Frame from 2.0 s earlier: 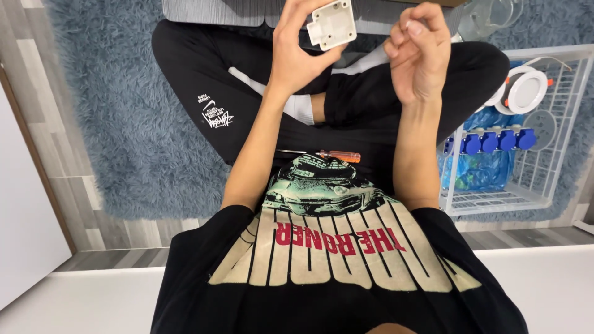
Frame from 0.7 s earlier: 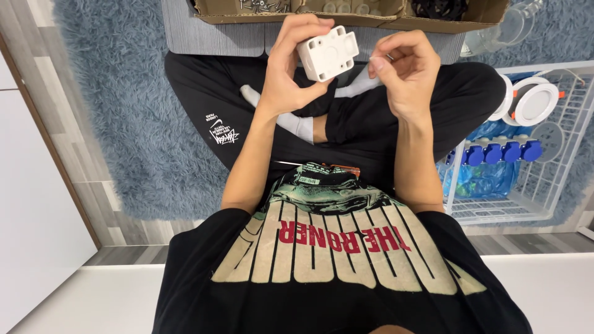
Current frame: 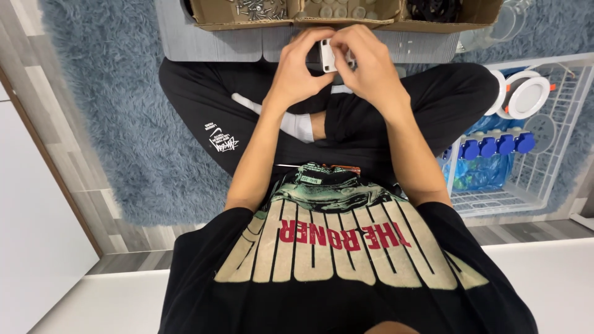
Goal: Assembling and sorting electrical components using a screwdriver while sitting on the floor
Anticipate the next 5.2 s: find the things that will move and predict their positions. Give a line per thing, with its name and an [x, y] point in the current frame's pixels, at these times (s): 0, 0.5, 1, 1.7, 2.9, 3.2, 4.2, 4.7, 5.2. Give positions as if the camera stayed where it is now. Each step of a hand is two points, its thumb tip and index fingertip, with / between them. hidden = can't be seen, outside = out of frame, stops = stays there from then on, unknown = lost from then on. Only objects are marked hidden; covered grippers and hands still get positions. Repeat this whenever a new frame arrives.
right hand: [336, 52]/[333, 44] [336, 41]/[329, 36] [337, 40]/[327, 39] [338, 41]/[331, 40] [334, 38]/[333, 41] [337, 40]/[334, 42] stops

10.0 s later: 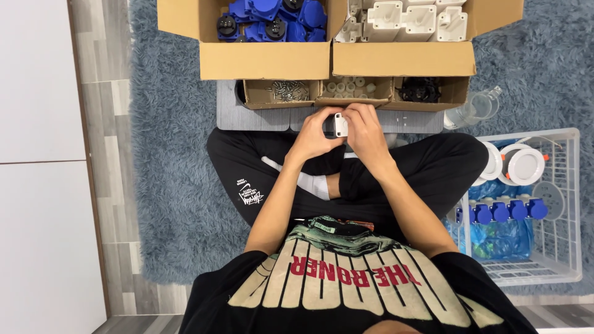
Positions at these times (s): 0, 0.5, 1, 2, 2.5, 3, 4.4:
white plastic socket housing: [342, 125] [341, 126] [341, 124] [341, 127] [341, 126] [333, 134] [332, 150]
left hand: [343, 142]/[343, 112] [343, 142]/[342, 113] [342, 142]/[342, 112] [343, 143]/[342, 113] [343, 143]/[343, 113] [338, 149]/[333, 120] [326, 171]/[323, 137]
right hand: [346, 113]/[343, 115] [346, 114]/[342, 115] [346, 113]/[342, 115] [344, 114]/[341, 115] [345, 114]/[341, 114] [363, 116]/[358, 115] [336, 169]/[337, 130]

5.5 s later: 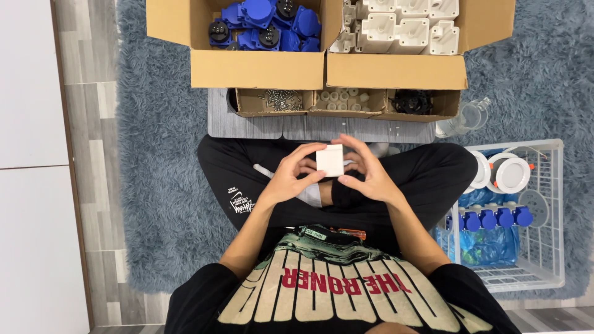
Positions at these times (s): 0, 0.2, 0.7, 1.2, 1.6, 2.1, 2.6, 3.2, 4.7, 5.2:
white plastic socket housing: [329, 161] [331, 160] [333, 165] [356, 174] [356, 195] [350, 198] [351, 183] [329, 162] hidden [360, 16]
left hand: [323, 175]/[325, 146] [327, 178]/[323, 141] [332, 186]/[325, 146] [319, 233]/[314, 230] [324, 239]/[328, 234] [324, 228]/[333, 230] [318, 229]/[325, 228] [323, 176]/[321, 148] [294, 280]/[298, 275] [296, 261]/[297, 258]
right hand: [339, 178]/[342, 134] [339, 171]/[339, 137] [336, 182]/[335, 148] [358, 184]/[358, 157] [357, 198]/[356, 173] [350, 201]/[348, 177] [352, 191]/[351, 164] [330, 188]/[336, 143] unknown

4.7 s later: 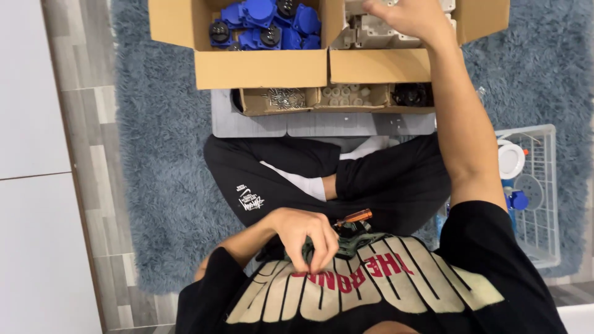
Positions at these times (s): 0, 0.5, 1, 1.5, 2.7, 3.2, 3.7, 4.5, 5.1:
white plastic socket housing: hidden [361, 1] [315, 0] stops
white socket with blue cap: [464, 211] [464, 211] [464, 211] [464, 211] [447, 218] [455, 218] [527, 200] [309, 146] [299, 127]
left hand: [306, 275]/[310, 270] [308, 256]/[309, 252] [336, 193]/[342, 185] [332, 162]/[330, 154] [364, 157]/[351, 153] [367, 146]/[360, 135] [359, 168]/[358, 160] [305, 160]/[304, 136] [298, 138]/[299, 118]

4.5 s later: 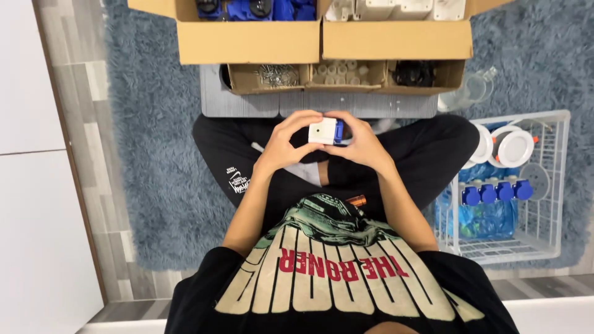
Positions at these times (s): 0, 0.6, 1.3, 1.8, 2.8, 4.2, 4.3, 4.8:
white socket with blue cap: [326, 131] [315, 111] [320, 114] [318, 114] [316, 114] [326, 119] [325, 117] [319, 112]
left hand: [323, 146]/[323, 121] [316, 122]/[317, 101] [320, 114]/[314, 109] [311, 118]/[317, 109] [312, 117]/[310, 108] [345, 111]/[342, 111] [338, 121]/[337, 113] [330, 123]/[330, 111]
right hand: [324, 152]/[327, 115] [341, 120]/[351, 101] [313, 126]/[324, 98] [314, 127]/[323, 100] [313, 127]/[323, 101] [315, 127]/[326, 107] [314, 129]/[326, 102] [355, 205]/[352, 204]

